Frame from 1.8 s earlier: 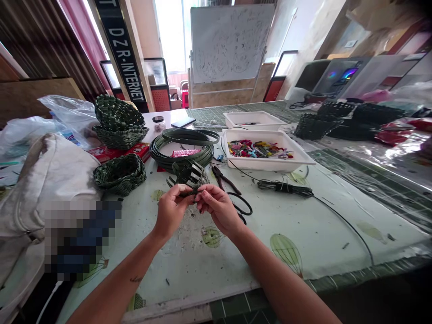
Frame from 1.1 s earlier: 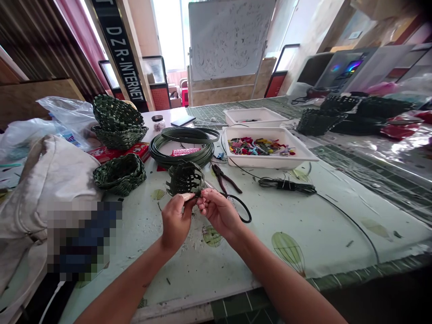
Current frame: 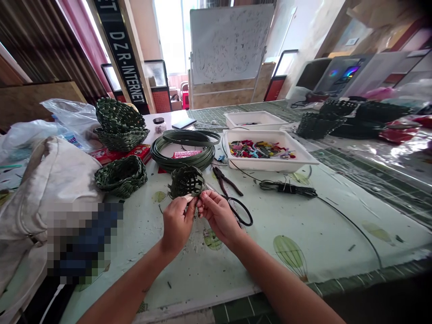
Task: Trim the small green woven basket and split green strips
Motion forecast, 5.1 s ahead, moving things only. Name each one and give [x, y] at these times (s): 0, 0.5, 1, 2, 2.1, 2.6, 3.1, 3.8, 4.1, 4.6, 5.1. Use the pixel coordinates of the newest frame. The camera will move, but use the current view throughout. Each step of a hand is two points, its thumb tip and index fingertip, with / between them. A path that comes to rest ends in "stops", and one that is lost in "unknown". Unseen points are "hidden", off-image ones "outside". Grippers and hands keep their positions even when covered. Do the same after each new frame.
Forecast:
small unfinished green woven basket: [187, 182] [189, 182] [191, 183] [190, 183] [189, 185] [189, 183] [194, 185] [182, 181] [175, 179] [174, 181] [181, 186]
large black-handled scissors: [233, 206] [233, 206] [233, 206] [233, 206] [233, 206] [233, 206] [233, 206] [233, 206] [223, 207] [223, 215] [220, 216]
left hand: [194, 200]/[195, 200] [197, 201]/[198, 202] [196, 202]/[199, 200] [198, 203]/[199, 200] [199, 203]/[198, 200] [197, 200]/[193, 205] [196, 205]/[204, 200] [167, 178]/[176, 174] [162, 177]/[168, 173] [164, 177]/[171, 175] [171, 180]/[175, 178]
right hand: [202, 193]/[202, 198] [204, 195]/[206, 202] [203, 196]/[207, 201] [202, 193]/[207, 204] [203, 191]/[206, 205] [208, 187]/[206, 201] [211, 193]/[209, 184] [211, 189]/[205, 187] [226, 216]/[231, 209] [222, 224]/[232, 214] [219, 220]/[228, 216]

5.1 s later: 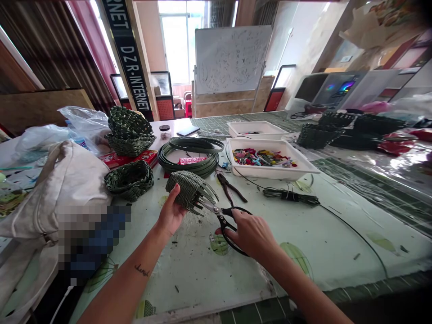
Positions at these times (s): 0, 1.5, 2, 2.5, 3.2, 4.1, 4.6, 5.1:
small unfinished green woven basket: [188, 191] [190, 190] [184, 188] [186, 189] [197, 199] [193, 196] [191, 195] [177, 186]
large black-handled scissors: [227, 221] [227, 223] hidden hidden [235, 236] [229, 229] [227, 223] [240, 225]
left hand: [179, 184]/[183, 183] [181, 188]/[186, 184] [177, 184]/[182, 181] [178, 183]/[185, 183] [183, 191]/[194, 191] [182, 188]/[190, 189] [181, 187]/[190, 188] [168, 185]/[175, 176]

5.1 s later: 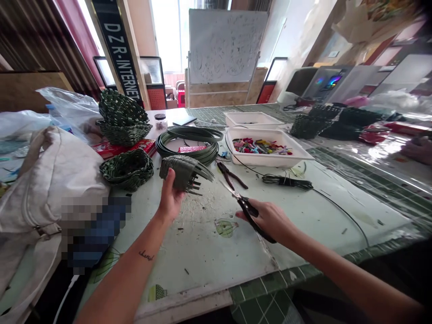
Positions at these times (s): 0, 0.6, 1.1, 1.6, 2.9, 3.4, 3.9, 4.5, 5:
small unfinished green woven basket: [182, 173] [170, 166] [173, 167] [176, 169] [184, 181] [184, 181] [186, 181] [186, 181] [188, 183]
large black-handled scissors: [246, 209] [243, 195] [225, 211] [231, 206] [215, 209] [215, 208] [212, 208] [209, 208] [210, 213]
left hand: [175, 172]/[179, 164] [150, 163]/[164, 158] [149, 165]/[176, 161] [150, 164]/[173, 164] [170, 167]/[180, 167] [168, 166]/[178, 169] [170, 168]/[180, 169] [170, 168]/[180, 170] [173, 170]/[183, 173]
right hand: [235, 211]/[250, 216] [238, 189]/[240, 210] [216, 208]/[226, 224] [223, 204]/[232, 222] [209, 188]/[215, 220] [208, 184]/[211, 218] [208, 186]/[208, 218] [210, 189]/[206, 217] [206, 195]/[209, 224]

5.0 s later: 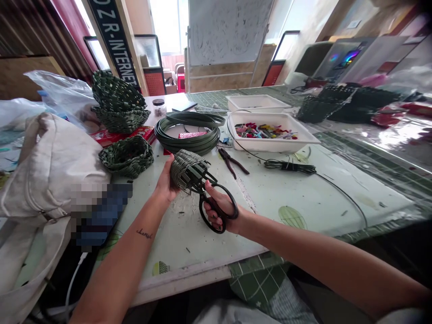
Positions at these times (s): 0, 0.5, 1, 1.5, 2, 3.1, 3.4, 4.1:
right hand: [207, 180]/[210, 207] [214, 173]/[212, 209] [213, 176]/[212, 210] [212, 177]/[208, 207] [204, 183]/[210, 210] [210, 175]/[211, 207] [206, 177]/[208, 202] [205, 177]/[207, 202]

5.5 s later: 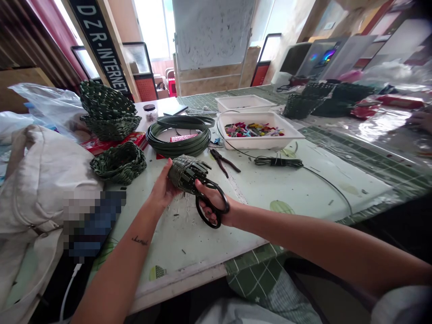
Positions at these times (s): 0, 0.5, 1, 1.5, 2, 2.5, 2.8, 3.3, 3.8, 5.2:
small unfinished green woven basket: [188, 173] [191, 176] [190, 175] [185, 172] [177, 167] [186, 163] [177, 160] [180, 162] [188, 165] [189, 170]
large black-handled scissors: [205, 197] [208, 201] [211, 203] [215, 205] [214, 208] [241, 190] [240, 194] [242, 192] [251, 195] [253, 192]
left hand: [171, 160]/[183, 164] [176, 162]/[185, 166] [175, 162]/[183, 165] [168, 162]/[177, 163] [161, 163]/[171, 161] [191, 171]/[177, 146] [183, 166]/[169, 145] [187, 173]/[173, 150] [166, 160]/[173, 157] [167, 173]/[181, 165]

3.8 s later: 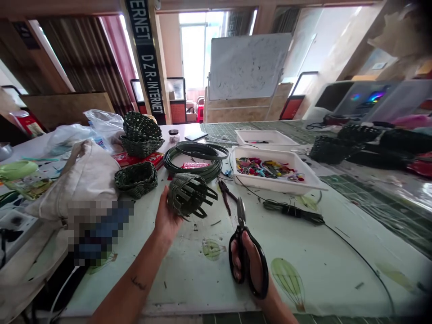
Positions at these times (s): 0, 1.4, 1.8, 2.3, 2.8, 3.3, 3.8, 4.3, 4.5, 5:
small unfinished green woven basket: [188, 195] [189, 199] [192, 208] [198, 206] [184, 205] [191, 208] [194, 211] [194, 211] [194, 210] [196, 213]
large black-handled scissors: [244, 243] [248, 240] [240, 241] [230, 238] [223, 243] [225, 249] [217, 248] [218, 246] [218, 246] [220, 250]
left hand: [170, 187]/[177, 184] [169, 197]/[184, 193] [170, 197]/[184, 196] [177, 198]/[188, 197] [162, 195]/[179, 191] [171, 196]/[181, 198] [175, 196]/[188, 197] stops
right hand: [241, 231]/[233, 249] [242, 230]/[236, 251] [237, 230]/[234, 252] [223, 227]/[218, 244] [219, 231]/[216, 258] [220, 236]/[227, 273] [207, 223]/[208, 258] [208, 223]/[210, 257] stops

